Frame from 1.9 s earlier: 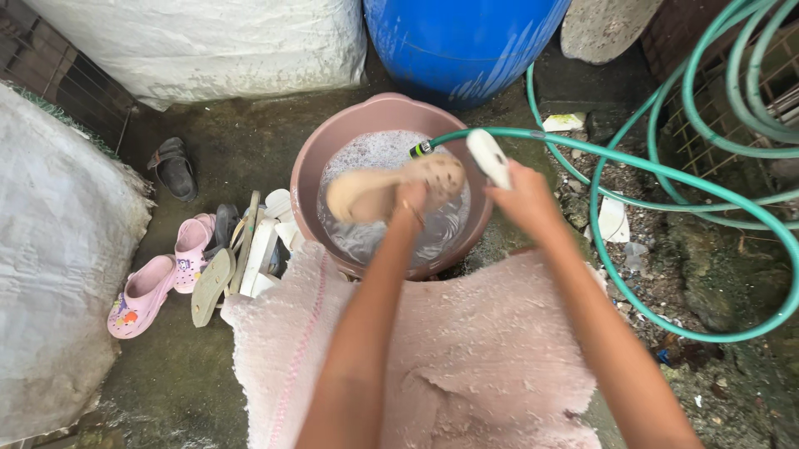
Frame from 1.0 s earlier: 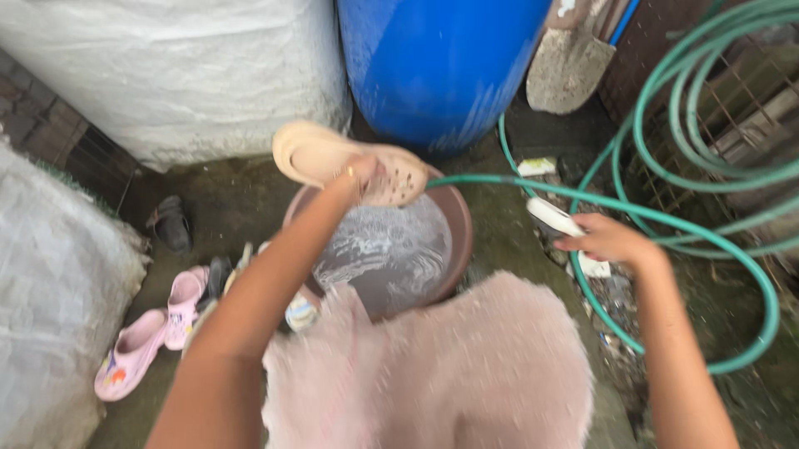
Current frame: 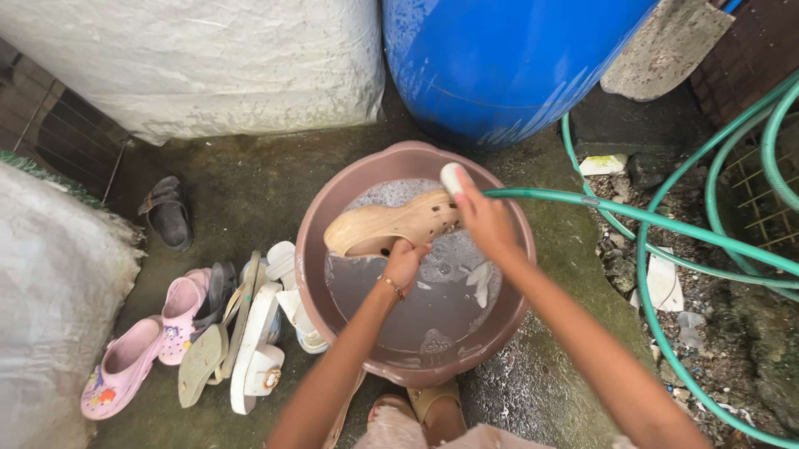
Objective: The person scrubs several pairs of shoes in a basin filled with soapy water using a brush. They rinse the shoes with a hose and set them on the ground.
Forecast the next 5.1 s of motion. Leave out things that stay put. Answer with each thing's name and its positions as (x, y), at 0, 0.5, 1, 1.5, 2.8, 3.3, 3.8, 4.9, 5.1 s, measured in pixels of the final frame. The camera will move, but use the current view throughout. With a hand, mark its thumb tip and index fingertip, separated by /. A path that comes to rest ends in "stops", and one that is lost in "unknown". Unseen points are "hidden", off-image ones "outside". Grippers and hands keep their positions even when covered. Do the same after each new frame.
beige clog: (395, 224) (401, 236) (405, 223) (391, 243) (424, 224) (416, 245) (413, 259) (411, 256) (412, 266)
white scrub brush: (459, 188) (462, 203) (404, 233) (439, 211) (432, 234) (433, 229) (473, 202) (447, 226) (451, 203)
left hand: (430, 246)/(433, 238) (437, 252)/(440, 243) (425, 245)/(428, 238) (422, 262)/(424, 261) (441, 245)/(444, 234) (413, 271)/(415, 248) (402, 278)/(411, 249) (395, 257)/(406, 247) (403, 261)/(410, 252)
right hand: (457, 202)/(457, 183) (456, 219)/(455, 201) (418, 248)/(415, 234) (432, 228)/(430, 215) (444, 249)/(436, 229) (435, 246)/(429, 220) (466, 222)/(467, 195) (446, 240)/(449, 209) (447, 221)/(450, 188)

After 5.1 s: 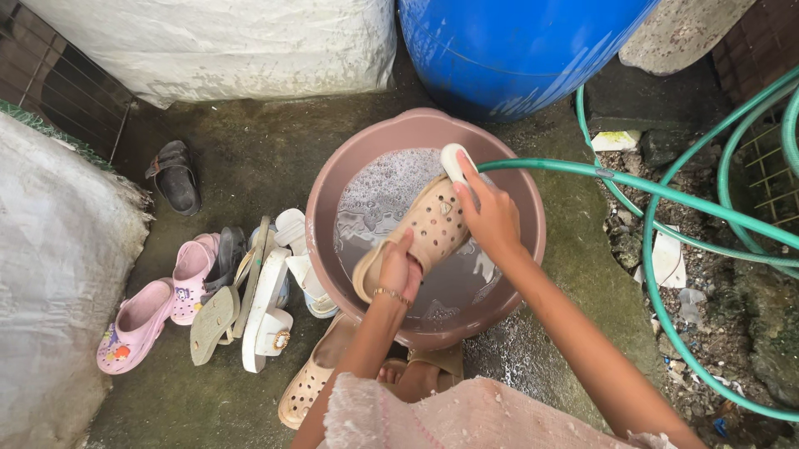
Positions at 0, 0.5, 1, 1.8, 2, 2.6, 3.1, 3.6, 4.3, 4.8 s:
beige clog: (416, 237) (400, 225) (427, 232) (446, 267) (419, 252) (414, 251) (403, 255) (416, 255) (401, 252) (421, 261)
white scrub brush: (462, 171) (450, 216) (497, 194) (473, 170) (485, 201) (447, 245) (460, 249) (462, 235) (403, 203) (432, 192)
left hand: (408, 230)/(414, 222) (392, 223)/(399, 213) (424, 239)/(429, 223) (430, 249)/(436, 232) (406, 237)/(406, 222) (408, 244)/(401, 222) (371, 247)/(395, 231) (421, 246)/(394, 191) (379, 209)/(383, 190) (396, 214)/(409, 206)
right hand: (457, 190)/(462, 155) (448, 236)/(449, 207) (475, 194)/(494, 152) (455, 197)/(475, 145) (474, 206)/(479, 173) (451, 260)/(440, 235) (460, 260)/(456, 226) (448, 246)/(464, 196) (406, 234)/(401, 188) (431, 219)/(431, 177)

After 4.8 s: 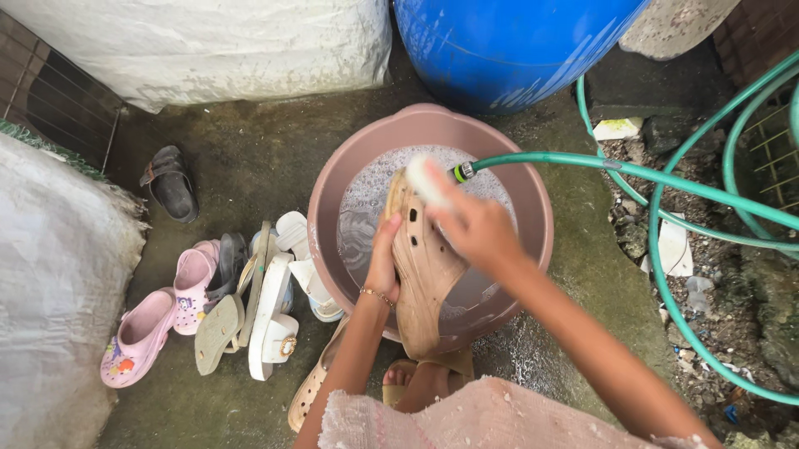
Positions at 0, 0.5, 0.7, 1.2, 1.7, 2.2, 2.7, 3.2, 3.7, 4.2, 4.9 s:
beige clog: (422, 259) (404, 266) (395, 283) (403, 286) (411, 283) (396, 265) (384, 267) (398, 278) (409, 269) (407, 264) (404, 281)
white scrub brush: (432, 190) (414, 279) (424, 248) (470, 220) (482, 246) (367, 312) (387, 274) (402, 259) (387, 289) (370, 306) (411, 259)
left hand: (395, 213)/(408, 203) (373, 210)/(406, 212) (381, 223)/(412, 233) (399, 292)/(409, 231) (389, 322)/(363, 274) (372, 318)/(339, 295) (372, 312)/(340, 294) (388, 317)/(360, 290) (384, 313)/(365, 289) stops
right hand: (432, 217)/(430, 173) (424, 301)/(402, 276) (430, 268)/(415, 241) (445, 237)/(458, 200) (462, 249)/(468, 224) (385, 328)/(370, 304) (393, 293)/(382, 259) (406, 266)/(396, 234) (401, 295)/(391, 262) (386, 302)/(373, 291) (415, 270)/(408, 264)

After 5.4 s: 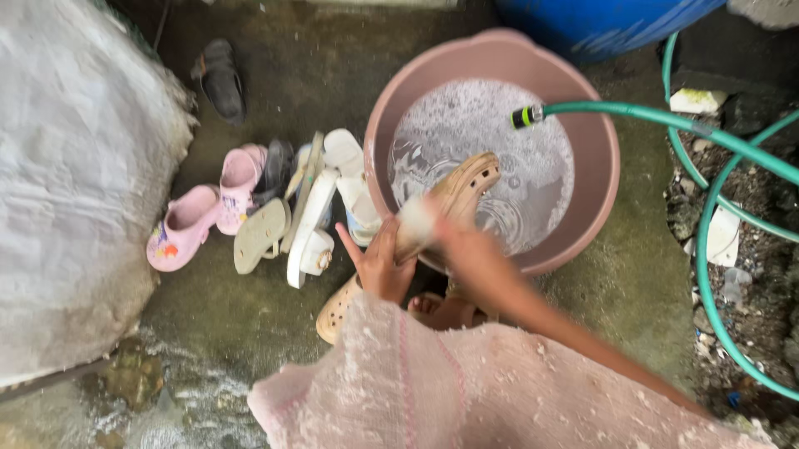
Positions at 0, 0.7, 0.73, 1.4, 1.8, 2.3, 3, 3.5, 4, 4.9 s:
beige clog: (444, 207) (440, 211) (443, 207) (437, 226) (437, 227) (435, 215) (434, 196) (428, 205) (430, 185) (457, 166)
white scrub brush: (423, 224) (422, 223) (411, 236) (503, 163) (523, 188) (494, 163) (506, 166) (517, 175) (515, 164) (543, 148)
left hand: (411, 244)/(399, 215) (401, 250)/(389, 218) (399, 251)/(387, 219) (396, 259)/(384, 229) (382, 267)/(389, 225) (425, 257)/(396, 205) (425, 244)/(391, 204) (417, 192)/(408, 169) (486, 222)/(476, 232) (551, 224)/(564, 194)
right hand: (445, 227)/(443, 227) (442, 232)/(428, 200) (440, 235)/(427, 205) (499, 168)/(503, 141) (509, 166)/(510, 184) (484, 163)/(490, 169) (492, 183)/(489, 141) (499, 171)/(496, 153) (500, 158)/(501, 148) (523, 157)/(533, 144)

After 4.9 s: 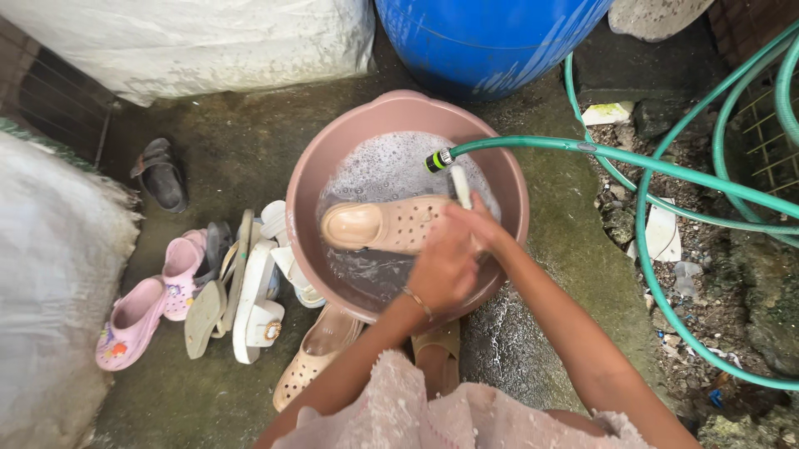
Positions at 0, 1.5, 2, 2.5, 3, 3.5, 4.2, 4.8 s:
beige clog: (390, 224) (409, 232) (414, 234) (394, 259) (308, 254) (324, 257) (338, 255) (331, 251)
white scrub brush: (463, 196) (494, 208) (505, 210) (468, 231) (470, 216) (367, 210) (362, 191) (342, 259)
left hand: (472, 269)/(477, 240) (372, 250)/(343, 230) (378, 255)/(348, 237) (357, 294)/(329, 251) (293, 303)/(273, 252) (324, 309)/(295, 246) (321, 300)/(303, 280) (333, 308)/(296, 278)
right hand: (445, 207)/(457, 193) (470, 200)/(478, 192) (478, 205)/(486, 202) (448, 216)/(447, 222) (448, 210)/(450, 197) (353, 223)/(339, 219) (364, 215)/(349, 197) (351, 269)/(348, 255)

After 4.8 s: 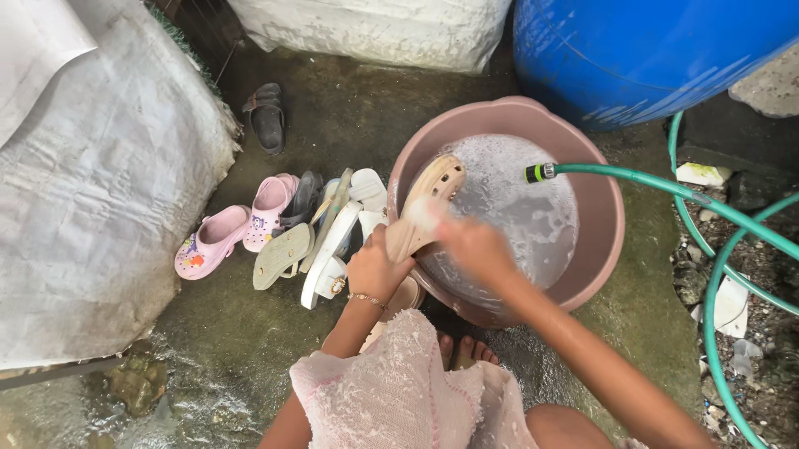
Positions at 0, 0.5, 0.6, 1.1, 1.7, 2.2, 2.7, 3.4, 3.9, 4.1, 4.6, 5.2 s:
beige clog: (422, 210) (433, 216) (428, 228) (439, 210) (427, 217) (434, 214) (409, 233) (418, 219) (389, 243) (373, 250) (382, 257) (385, 261)
white scrub brush: (433, 218) (432, 209) (452, 183) (449, 181) (404, 246) (428, 205) (459, 176) (470, 183) (508, 251) (472, 220) (411, 218) (422, 191)
left hand: (411, 262)/(383, 226) (412, 260)/(396, 223) (415, 260)/(401, 223) (428, 257)/(402, 215) (407, 241)/(391, 215) (408, 260)/(384, 241) (392, 286)/(365, 260) (398, 252)/(384, 185) (412, 276)/(403, 202) (375, 250)/(387, 198) (390, 248)/(385, 207) (402, 259)/(391, 209)
right hand: (441, 229)/(438, 216) (441, 222)/(427, 197) (458, 191)/(450, 170) (457, 196)/(450, 177) (410, 263)/(403, 242) (432, 220)/(426, 193) (461, 187)/(475, 152) (468, 176)/(467, 158) (505, 228)/(495, 246) (467, 207)/(457, 222) (419, 230)/(422, 193) (428, 203)/(433, 164)

